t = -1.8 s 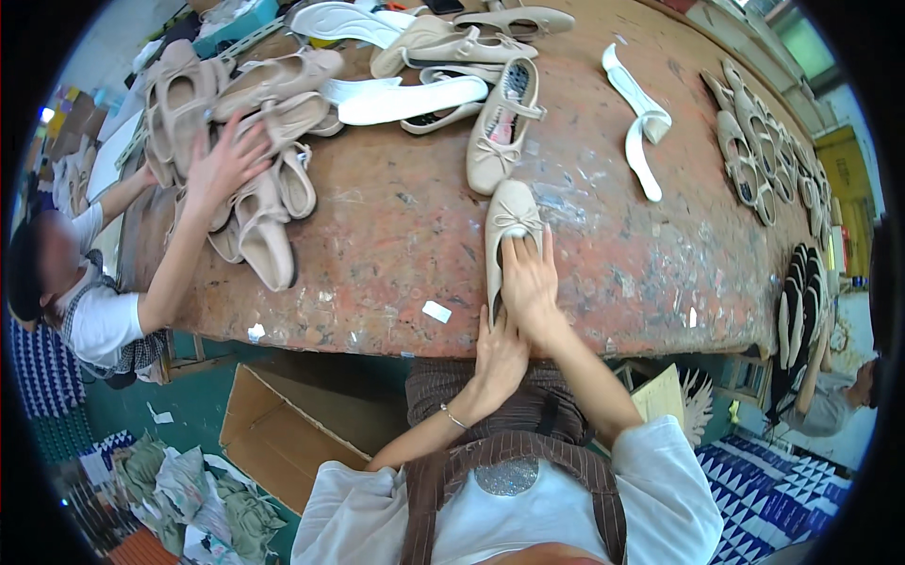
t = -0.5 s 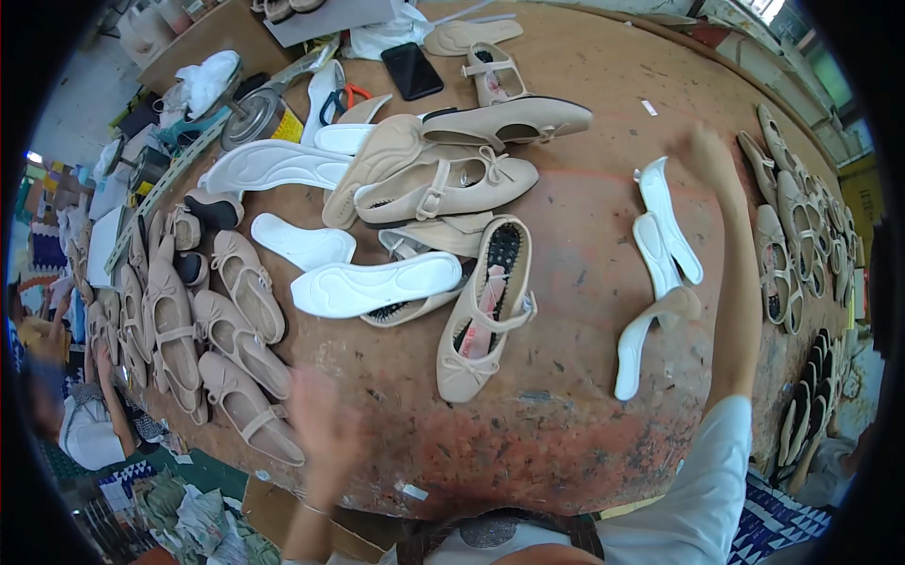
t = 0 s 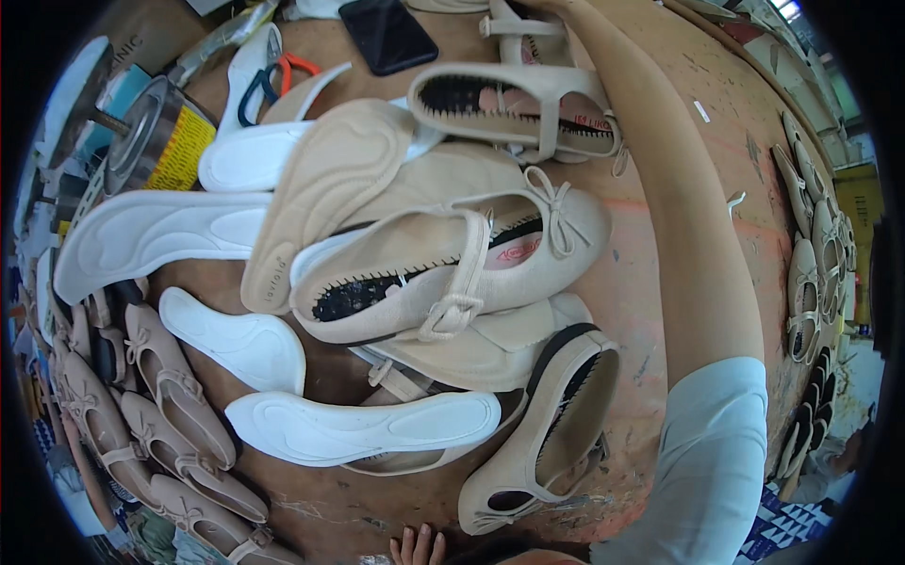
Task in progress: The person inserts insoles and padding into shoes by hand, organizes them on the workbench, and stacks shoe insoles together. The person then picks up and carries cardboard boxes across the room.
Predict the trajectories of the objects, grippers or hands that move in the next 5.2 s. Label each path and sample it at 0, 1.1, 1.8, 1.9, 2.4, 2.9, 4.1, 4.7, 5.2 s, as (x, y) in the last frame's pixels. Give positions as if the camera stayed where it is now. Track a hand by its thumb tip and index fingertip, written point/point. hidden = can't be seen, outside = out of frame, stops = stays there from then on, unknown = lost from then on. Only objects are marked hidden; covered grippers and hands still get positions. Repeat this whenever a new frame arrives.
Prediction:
beige Mary Jane shoe with bow: (530, 34) (621, 236) (630, 205) (630, 205) (630, 205) (630, 205) (621, 475) (636, 472) (636, 472)
beige Mary Jane shoe with bow: (417, 449) (417, 449) (417, 449) (417, 449) (417, 449) (417, 449) hidden (435, 544) outside
beige insole with white underside: outside outside (829, 229) (847, 425) outside (604, 561) (635, 562) outside outside
left hand: (444, 544)/(432, 523) (473, 553)/(441, 521) (468, 537)/(451, 513) (473, 531)/(454, 509) (491, 521)/(471, 501) (506, 542)/(501, 528) (537, 536)/(559, 507) outside/(378, 550) outside
right hand: outside (709, 236)/(698, 231) (768, 180)/(785, 127) (811, 323)/(836, 263) (678, 495)/(655, 488) (619, 502)/(602, 469) (655, 500)/(624, 489) (669, 511)/(635, 492) outside

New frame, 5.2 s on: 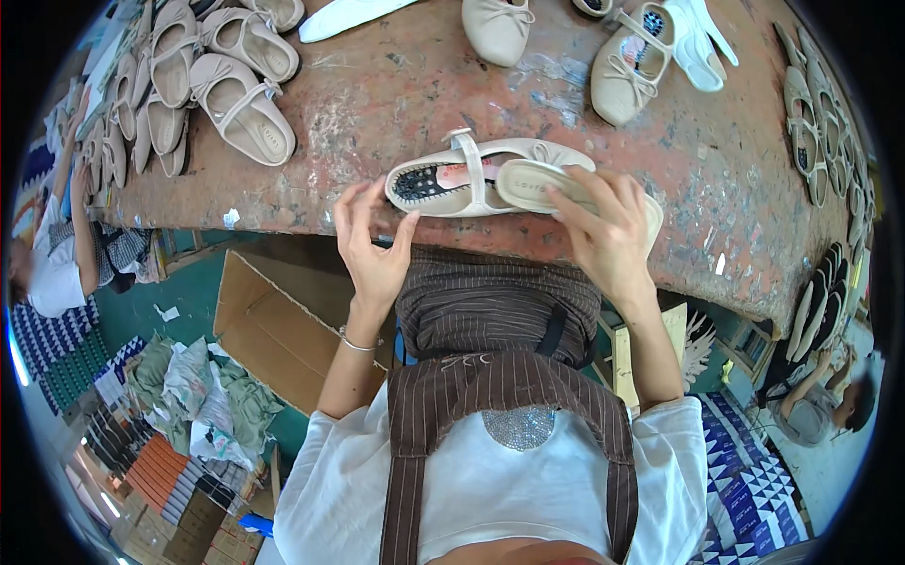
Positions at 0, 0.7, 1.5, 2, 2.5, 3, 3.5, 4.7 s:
beige Mary Jane shoe with bow: (488, 177) (472, 180) (485, 155) (504, 127) (516, 150) (516, 125) (515, 128) (505, 126)
beige insole with white underside: (577, 198) (498, 184) (498, 153) (513, 182) (540, 174) (535, 143) (529, 149) hidden
left hand: (417, 209)/(392, 178) (425, 188)/(408, 171) (419, 186)/(415, 191) (532, 263)/(530, 219) (638, 342)/(631, 313) (548, 248)/(544, 207) (544, 237)/(539, 198) (524, 252)/(520, 212)
right hand: (567, 216)/(554, 189) (476, 202)/(458, 186) (528, 171)/(516, 145) (537, 209)/(530, 190) (541, 205)/(525, 167) (546, 184)/(523, 151) (523, 171)/(513, 135) (506, 144)/(503, 114)

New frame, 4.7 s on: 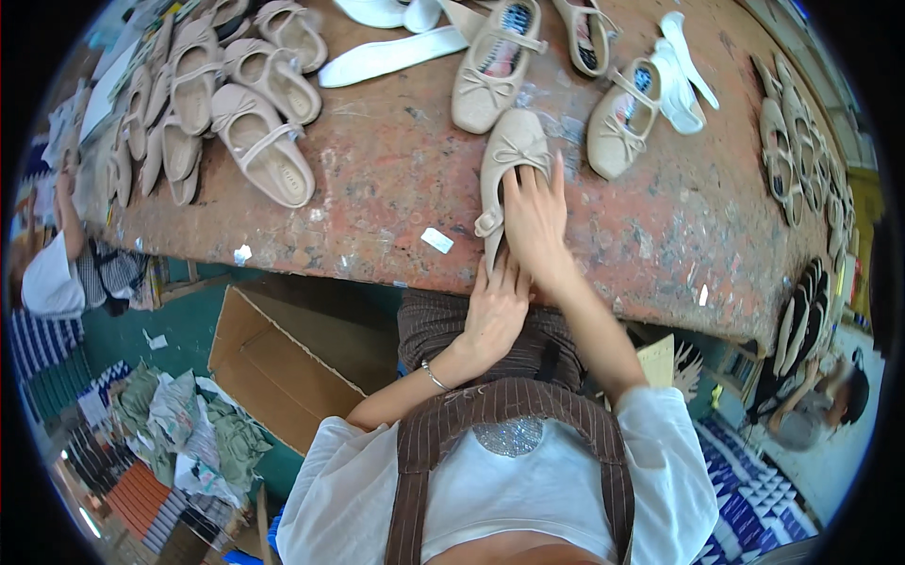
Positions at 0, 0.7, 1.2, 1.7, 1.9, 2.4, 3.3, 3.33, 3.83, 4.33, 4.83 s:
beige Mary Jane shoe with bow: (624, 117) (624, 117) (626, 116) (504, 218) (513, 218) (513, 218) (489, 221) (489, 220) (488, 218) (493, 221) (508, 202)
beige Mary Jane shoe with bow: (509, 181) (178, 96) (197, 99) stops
beige insole with white underside: (677, 93) (669, 98) (736, 234) (648, 251) (547, 255) (508, 279) (537, 218) (535, 218) (511, 222) (521, 225) (514, 195)
left hand: (524, 296)/(520, 260) (202, 148)/(186, 140) (605, 163)/(610, 152) (571, 250)/(549, 207) (546, 246)/(553, 240) (472, 253)/(490, 245) (453, 249)/(417, 207) (454, 250)/(418, 207) (441, 223)/(425, 207) (424, 207)/(422, 209) (442, 232)/(435, 235)
right hand: (511, 198)/(508, 169) (686, 131)/(682, 106) (751, 222)/(735, 184) (669, 231)/(644, 212) (556, 291)/(573, 225) (525, 310)/(521, 256) (504, 236)/(493, 221) (502, 236)/(493, 222) (471, 234)/(463, 228) (479, 250)/(442, 229) (625, 212)/(619, 195)

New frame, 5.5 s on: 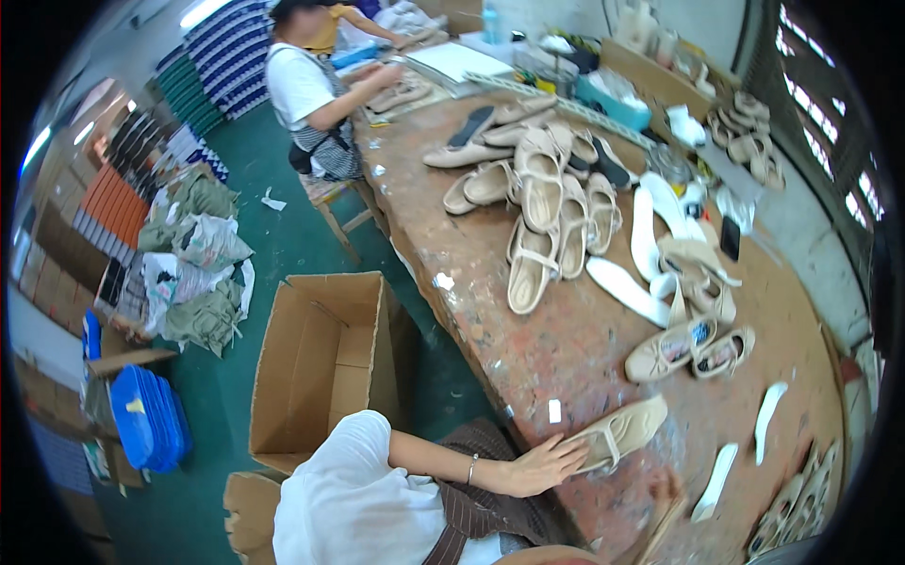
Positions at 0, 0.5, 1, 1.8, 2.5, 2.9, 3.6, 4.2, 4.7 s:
beige Mary Jane shoe with bow: (723, 353) (723, 353) (723, 353) (723, 353) (723, 353) (723, 353) (723, 353) (671, 437) (618, 438)
beige Mary Jane shoe with bow: (614, 436) (620, 436) (625, 431) (622, 427) (612, 428) (589, 412) (571, 179) stops
beige insole with white underside: (619, 432) (630, 429) (614, 458) hidden hidden hidden hidden hidden hidden
beige insole with white underside: (714, 482) (714, 482) (714, 482) (714, 482) (714, 482) (714, 482) (698, 482) (701, 527) (655, 498)
left hand: (557, 478)/(584, 455) (576, 481)/(599, 461) (584, 495)/(603, 468) (560, 492)/(569, 484) (561, 484)/(580, 471) (556, 477)/(571, 462) (689, 365)/(699, 349) (631, 437)/(644, 435) (611, 512)/(625, 485)
right hand: (661, 477)/(668, 466) (654, 410)/(677, 396) (608, 480)/(621, 448) (607, 446)/(622, 430) (612, 438)/(626, 428) (607, 429)/(605, 426) (682, 505)/(709, 502) (681, 531)/(683, 524) (668, 506)/(664, 482)

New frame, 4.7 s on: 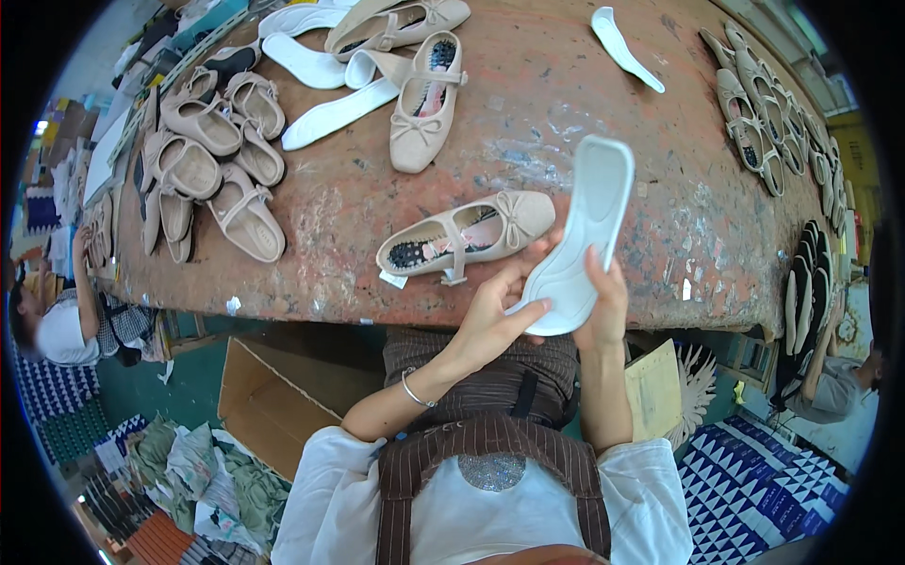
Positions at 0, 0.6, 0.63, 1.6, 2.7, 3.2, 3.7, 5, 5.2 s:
beige Mary Jane shoe with bow: (467, 236) (467, 236) (464, 237) (445, 231) (458, 219) (476, 196) (479, 194) (162, 132) (162, 132)
beige insole with white underside: (583, 237) (561, 231) (554, 234) (477, 234) (477, 209) (484, 245) hidden hidden hidden
beige insole with white underside: (624, 49) (624, 49) (624, 49) (624, 49) (624, 49) (624, 49) (624, 49) (620, 44) (647, 93)
left hand: (548, 304)/(536, 258) (394, 263)/(364, 246) (401, 260)/(368, 243) (415, 237)/(397, 230) (412, 243)/(405, 251) (512, 288)/(507, 251) (510, 291)/(504, 255) (345, 152)/(373, 111) (408, 163)/(426, 132)
right hand: (601, 240)/(570, 216) (572, 247)/(562, 221) (556, 250)/(544, 228) (451, 249)/(435, 241) (500, 218)/(490, 200) (492, 245)/(481, 211) (487, 213)/(479, 189) (633, 86)/(639, 57) (662, 104)/(662, 78)

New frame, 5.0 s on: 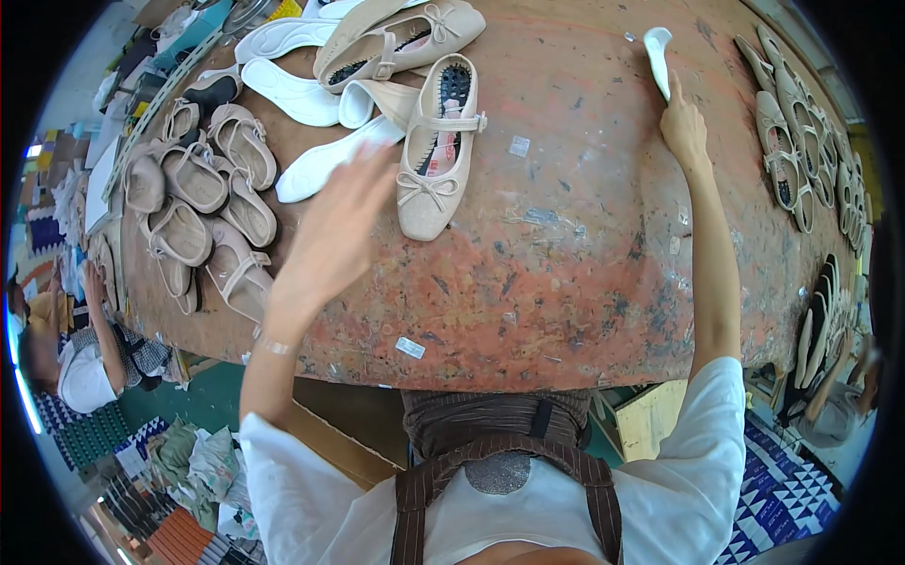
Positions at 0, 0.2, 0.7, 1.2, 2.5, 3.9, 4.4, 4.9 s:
beige Mary Jane shoe with bow: (438, 145) (446, 152) (515, 234) (515, 234) (494, 314) (546, 310) (547, 282) (558, 283)
beige Mary Jane shoe with bow: (403, 45) (403, 45) (403, 45) (452, 72) (499, 253) stops
beige insole with white underside: (659, 62) (692, 136) (685, 294) (676, 319) (502, 326) (549, 318) (530, 305) hidden
left hand: (347, 220)/(375, 171) (420, 225)/(439, 189) (479, 117)/(466, 88) (405, 85)/(392, 85) (441, 342)/(415, 314) (519, 387)/(508, 377) (528, 379)/(534, 347) (544, 383)/(549, 349)
right hand: (669, 110)/(677, 75) (706, 147)/(707, 113) (710, 261)/(694, 236) (711, 303)/(690, 277) (476, 343)/(461, 338) (553, 293)/(571, 261) (542, 318)/(545, 282) (551, 316)/(547, 284)

